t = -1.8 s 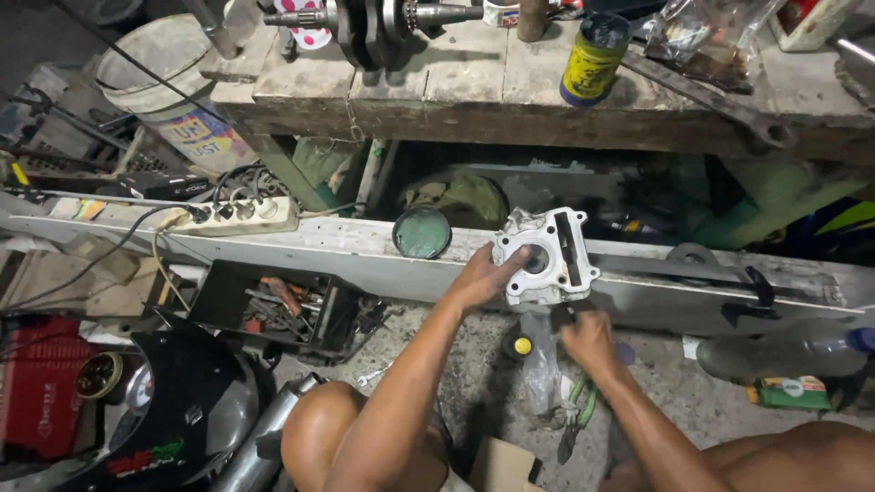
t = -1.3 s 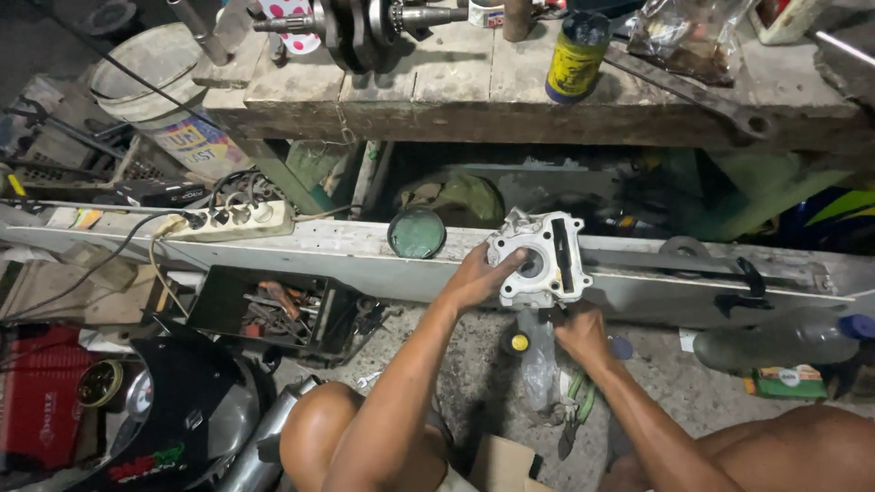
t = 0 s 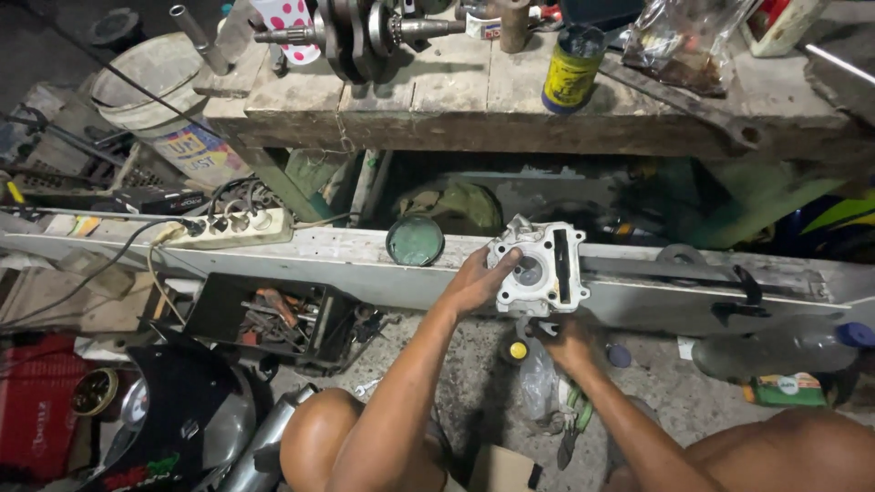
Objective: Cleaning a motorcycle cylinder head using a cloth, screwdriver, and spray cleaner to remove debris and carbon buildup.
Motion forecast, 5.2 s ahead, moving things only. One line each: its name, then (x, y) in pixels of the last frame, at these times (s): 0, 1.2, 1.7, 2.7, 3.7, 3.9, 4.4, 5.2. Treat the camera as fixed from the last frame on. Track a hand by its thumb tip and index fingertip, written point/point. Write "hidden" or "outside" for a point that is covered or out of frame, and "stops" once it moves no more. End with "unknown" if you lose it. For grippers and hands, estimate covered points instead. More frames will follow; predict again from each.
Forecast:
left hand: (516, 250)/(487, 250) (524, 247)/(502, 244) (522, 246)/(507, 244) (516, 247)/(491, 249) (516, 245)/(495, 246) (527, 248)/(506, 248) (521, 247)/(497, 249) (529, 245)/(506, 245)
right hand: (528, 330)/(536, 321) (539, 343)/(548, 334) (542, 339)/(546, 326) (543, 330)/(548, 319) (553, 341)/(568, 332) (551, 342)/(563, 331) (549, 341)/(554, 335) (536, 321)/(547, 315)

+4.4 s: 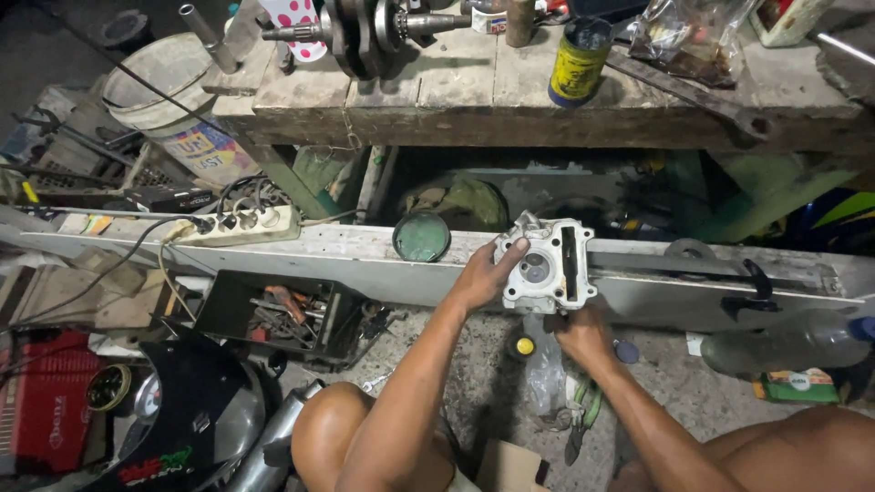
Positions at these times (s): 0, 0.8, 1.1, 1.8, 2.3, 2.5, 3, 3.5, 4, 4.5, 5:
silver motorcycle cylinder head: (548, 265) (547, 265) (546, 266) (549, 265) (547, 265) (548, 263) (549, 261) (542, 263) (544, 259) (549, 257) (565, 252)
short dark rod-like tool: (556, 323) (555, 322) (555, 323) (560, 320) (559, 321) (561, 319) (566, 318) (579, 321) (582, 306) (569, 307) (567, 316)
left hand: (525, 243)/(500, 245) (532, 241)/(509, 241) (523, 244)/(502, 244) (525, 242)/(500, 246) (525, 241)/(499, 245) (525, 240)/(499, 243) (528, 237)/(503, 240) (517, 239)/(504, 233) (517, 240)/(498, 239) (530, 249)/(515, 213) (577, 284)/(538, 210)
right hand: (553, 338)/(558, 332) (540, 318)/(551, 311) (545, 323)/(556, 322) (532, 302)/(551, 304) (558, 343)/(569, 335) (545, 321)/(554, 311) (556, 329)/(570, 321) (574, 329)/(583, 337) (572, 303)/(581, 307) (569, 308)/(572, 305) (581, 320)/(575, 321)

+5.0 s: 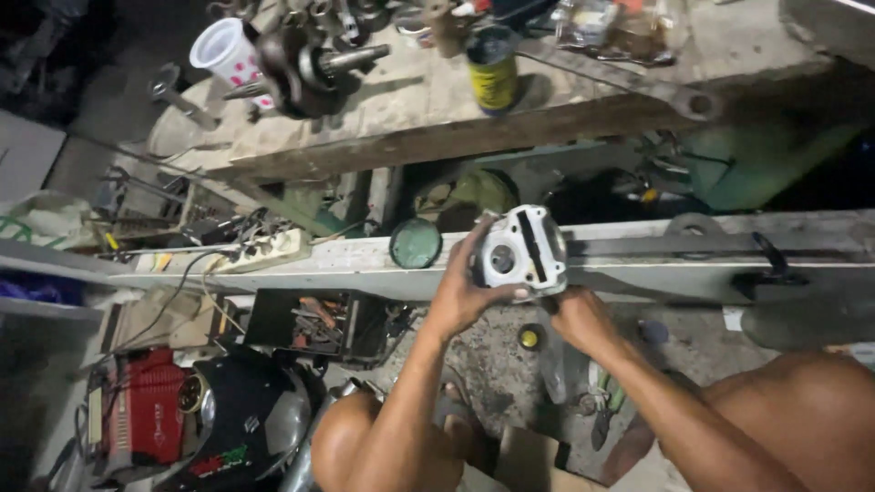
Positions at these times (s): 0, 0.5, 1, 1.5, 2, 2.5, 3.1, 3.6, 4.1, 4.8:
silver motorcycle cylinder head: (521, 254) (514, 240) (486, 239) (483, 247) (476, 253) (477, 253) (481, 254) stops
short dark rod-like tool: (550, 303) (535, 304) (566, 292) (566, 295) (561, 296) (558, 300) (567, 303) (557, 302) (567, 298) (567, 297)
left hand: (531, 288)/(494, 210) (518, 280)/(490, 202) (499, 294)/(462, 209) (493, 300)/(459, 217) (492, 303)/(456, 218) (492, 303)/(460, 217) (491, 307)/(462, 221) (492, 307)/(461, 219) (492, 314)/(463, 221) (489, 313)/(461, 221)
right hand: (563, 308)/(558, 308) (551, 301)/(554, 304) (567, 306)/(575, 314) (558, 311)/(574, 319) (544, 297)/(553, 301) (542, 295)/(546, 296) (565, 311)/(569, 312) (545, 293)/(549, 288) (549, 295)/(557, 278) (565, 307)/(585, 317)

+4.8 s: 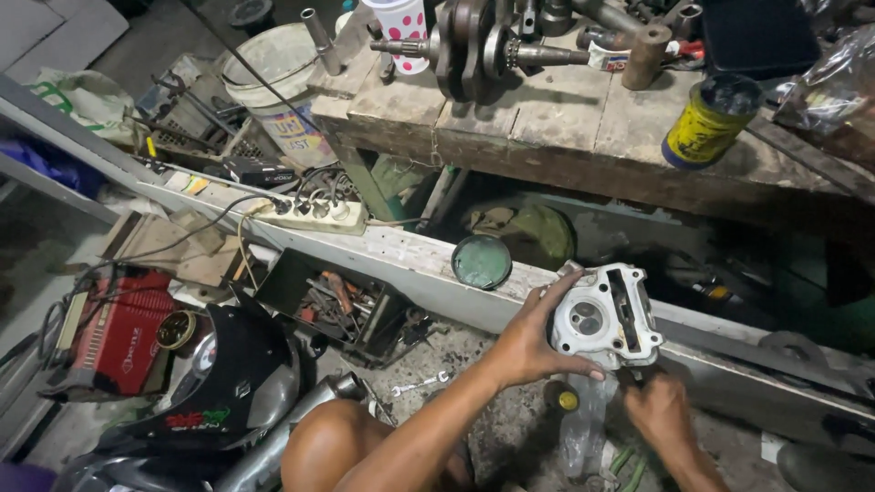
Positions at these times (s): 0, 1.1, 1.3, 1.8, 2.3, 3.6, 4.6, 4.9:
right hand: (630, 389)/(649, 406) (632, 386)/(640, 401) (632, 388)/(647, 408) (629, 389)/(643, 405) (629, 387)/(643, 400) (621, 370)/(626, 358) (624, 400)/(633, 410) (603, 359)/(613, 370)

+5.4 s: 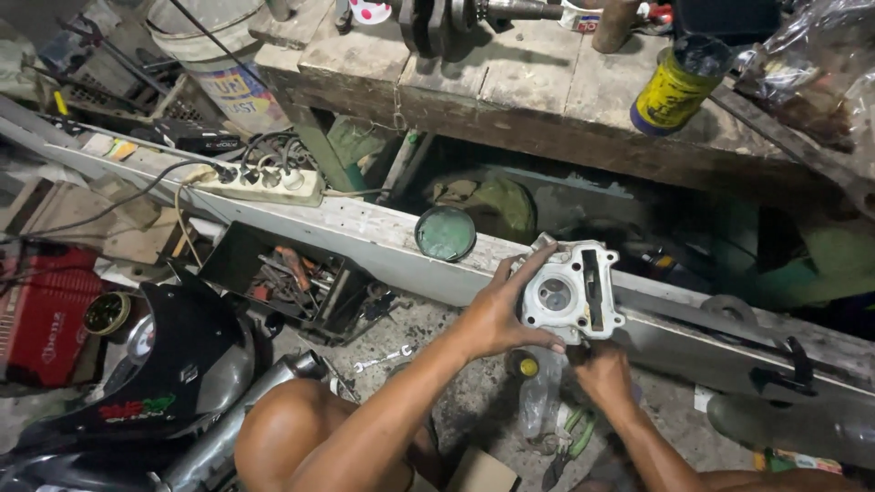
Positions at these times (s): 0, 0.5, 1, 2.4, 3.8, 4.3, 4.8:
silver motorcycle cylinder head: (571, 291) (569, 289) (562, 278) stops
short dark rod-like tool: (582, 351) (586, 347) (586, 333) (582, 335) (585, 336) (592, 337) (597, 336)
left hand: (566, 349)/(556, 246) (566, 324)/(554, 244) (548, 286)/(538, 237) (545, 281)/(539, 236) (546, 286)/(538, 239) stops
right hand: (570, 353)/(578, 344) (577, 353)/(581, 342) (578, 328)/(576, 313) (583, 343)/(578, 327) (571, 333)/(575, 320) stops

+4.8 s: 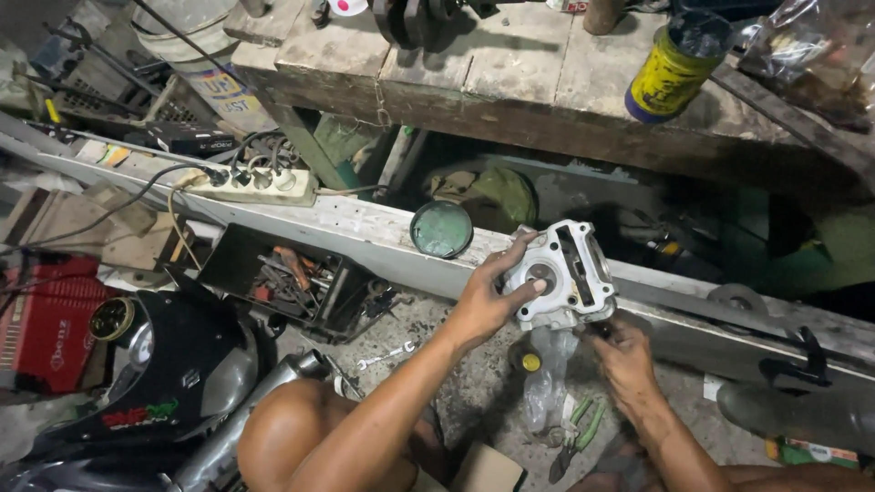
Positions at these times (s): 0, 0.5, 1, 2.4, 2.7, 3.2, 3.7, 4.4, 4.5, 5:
left hand: (545, 289)/(536, 232) (543, 287)/(536, 236) (541, 290)/(532, 237) (555, 317)/(540, 238) (563, 319)/(547, 236) (561, 324)/(544, 237) (562, 319)/(544, 234) (561, 320)/(542, 236) (560, 319)/(542, 236) (548, 296)/(536, 235)
right hand: (579, 332)/(584, 314) (579, 336)/(572, 322) (585, 339)/(581, 332) (599, 346)/(606, 339) (586, 352)/(599, 341) (599, 360)/(607, 339) (585, 342)/(601, 328) (586, 343)/(598, 332) (585, 346)/(594, 337) (592, 369)/(602, 368)

